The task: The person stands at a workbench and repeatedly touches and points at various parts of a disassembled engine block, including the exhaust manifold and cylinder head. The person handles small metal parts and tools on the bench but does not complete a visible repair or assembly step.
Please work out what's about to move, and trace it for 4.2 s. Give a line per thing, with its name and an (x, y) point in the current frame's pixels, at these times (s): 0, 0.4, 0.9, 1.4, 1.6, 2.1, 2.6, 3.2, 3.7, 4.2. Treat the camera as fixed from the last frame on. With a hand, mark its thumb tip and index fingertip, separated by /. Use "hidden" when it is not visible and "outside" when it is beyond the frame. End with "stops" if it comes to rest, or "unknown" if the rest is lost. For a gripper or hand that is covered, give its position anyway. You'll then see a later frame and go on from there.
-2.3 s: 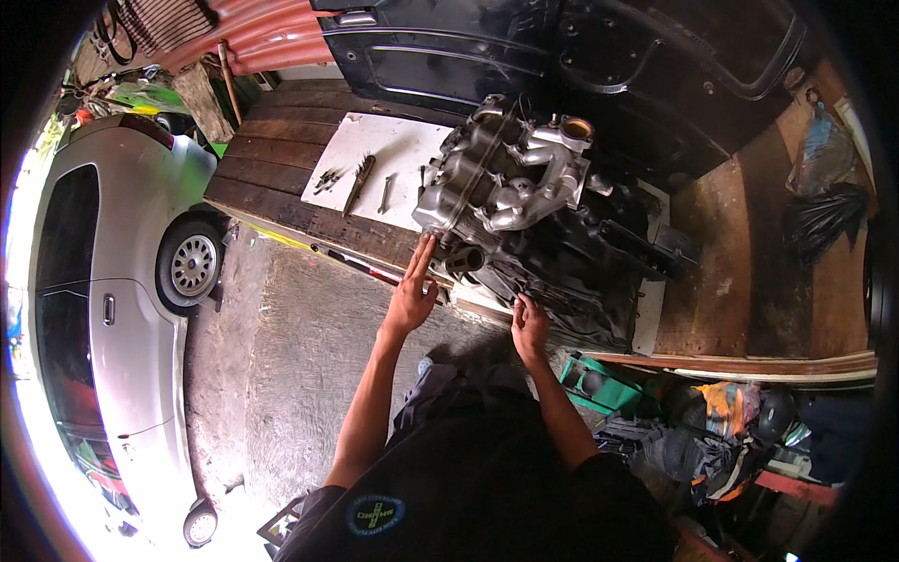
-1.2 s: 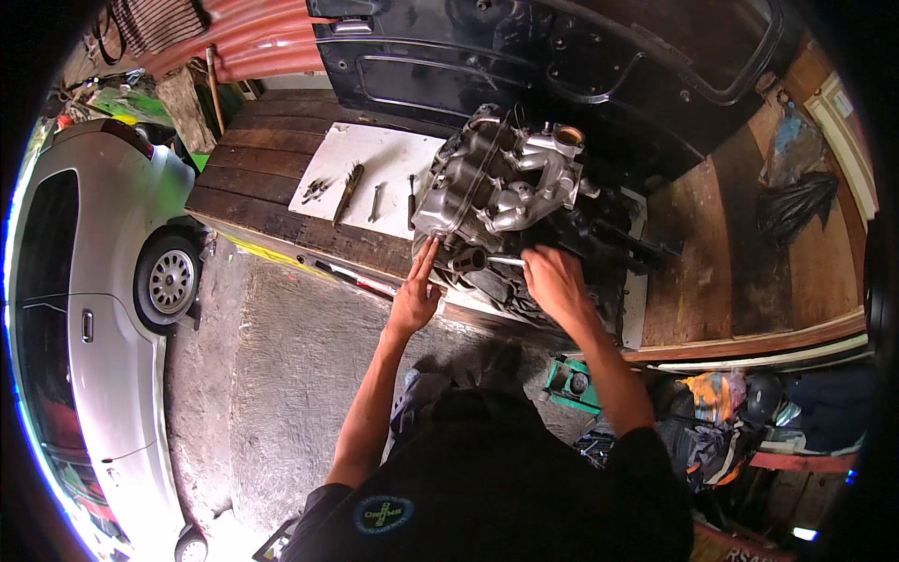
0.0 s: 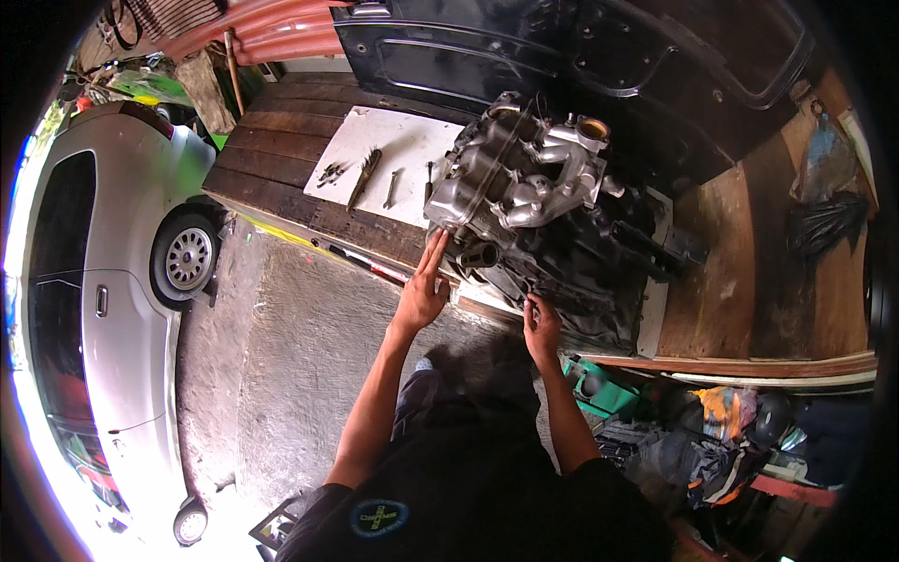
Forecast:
silver metal wrench: (518, 287) (518, 288) (506, 286) (499, 283) (494, 282) (495, 281) (504, 285) (500, 287) (497, 290) (505, 285)
right hand: (527, 303)/(529, 296) (523, 303)/(527, 297) (506, 304)/(510, 297) (495, 296)/(500, 289) (490, 295)/(494, 289) (491, 292)/(495, 285) (504, 303)/(511, 294) (488, 263)/(492, 264) (510, 304)/(513, 297) (508, 301)/(510, 295)

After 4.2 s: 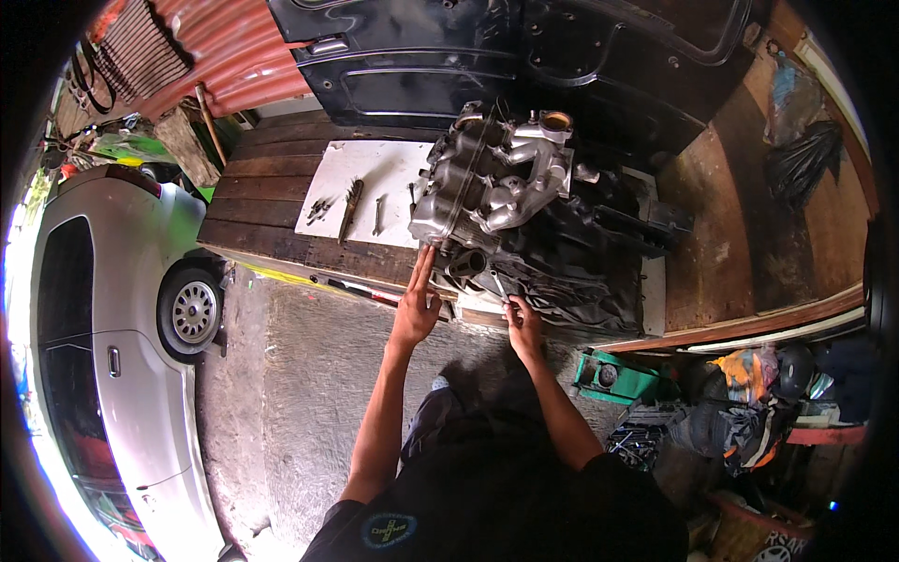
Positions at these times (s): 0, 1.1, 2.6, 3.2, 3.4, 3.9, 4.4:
right hand: (506, 304)/(508, 299) (510, 298)/(513, 292) (511, 307)/(513, 301) (505, 294)/(508, 287) (501, 294)/(505, 287) (518, 297)/(518, 287) (480, 273)/(483, 272)

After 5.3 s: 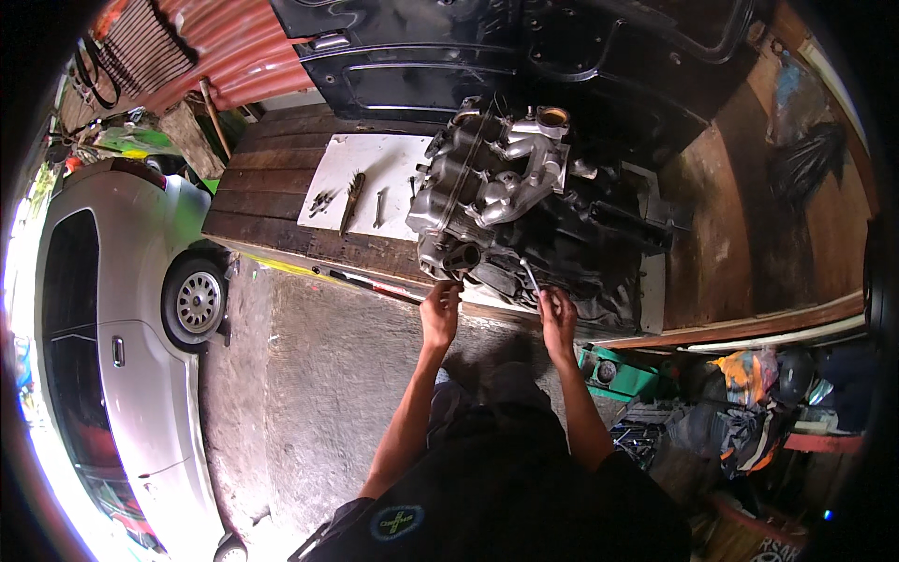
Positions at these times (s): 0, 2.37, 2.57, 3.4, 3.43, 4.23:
silver metal wrench: (531, 277) (499, 293) (497, 286) (493, 287) (496, 286) (504, 294)
left hand: (455, 289)/(456, 281) (443, 286)/(439, 264) (443, 281)/(441, 260) stops
right hand: (545, 293)/(541, 295) (514, 306)/(513, 297) (511, 300)/(510, 291) (505, 298)/(507, 289) (508, 301)/(510, 290) (526, 306)/(522, 294)

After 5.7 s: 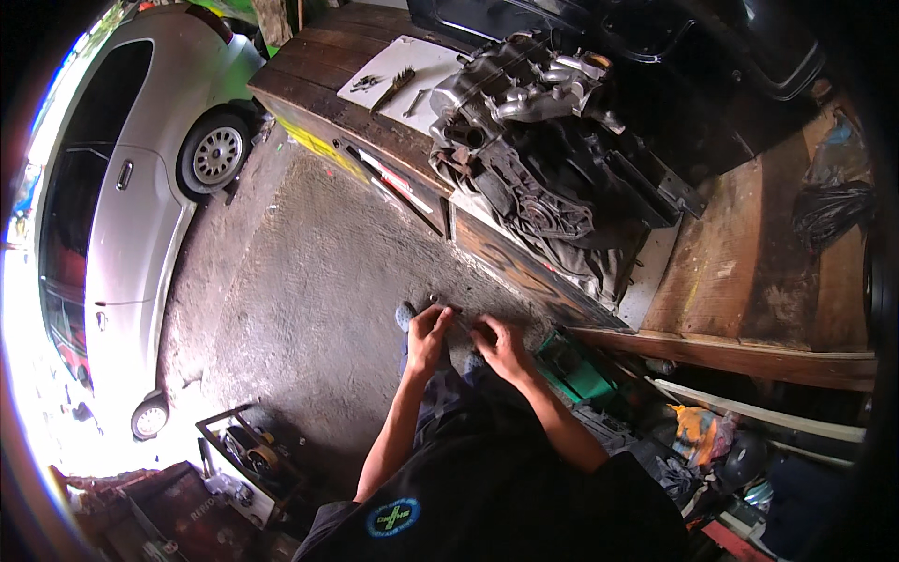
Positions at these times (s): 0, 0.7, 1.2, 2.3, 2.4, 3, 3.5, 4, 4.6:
silver metal wrench: (461, 316) (425, 343) (447, 336) (414, 349) (401, 356) (385, 391) (322, 323) (296, 223) (290, 138)
small metal bolt: hidden hidden (473, 293) (427, 334) (413, 338) (397, 355) (360, 287) (317, 213) (307, 140)
left hand: (450, 310)/(455, 316) (422, 338)/(428, 342) (439, 327)/(443, 329) (393, 333)/(403, 333) (376, 337)/(388, 335) (361, 371)/(373, 369) (317, 298)/(328, 303) (311, 216)/(316, 214) (299, 141)/(301, 143)
right hand: (474, 333)/(473, 323) (471, 329)/(469, 331) (471, 297)/(472, 290) (425, 332)/(426, 328) (410, 338)/(410, 333) (401, 357)/(395, 355) (365, 291)/(364, 277) (320, 212)/(321, 205) (311, 143)/(313, 139)

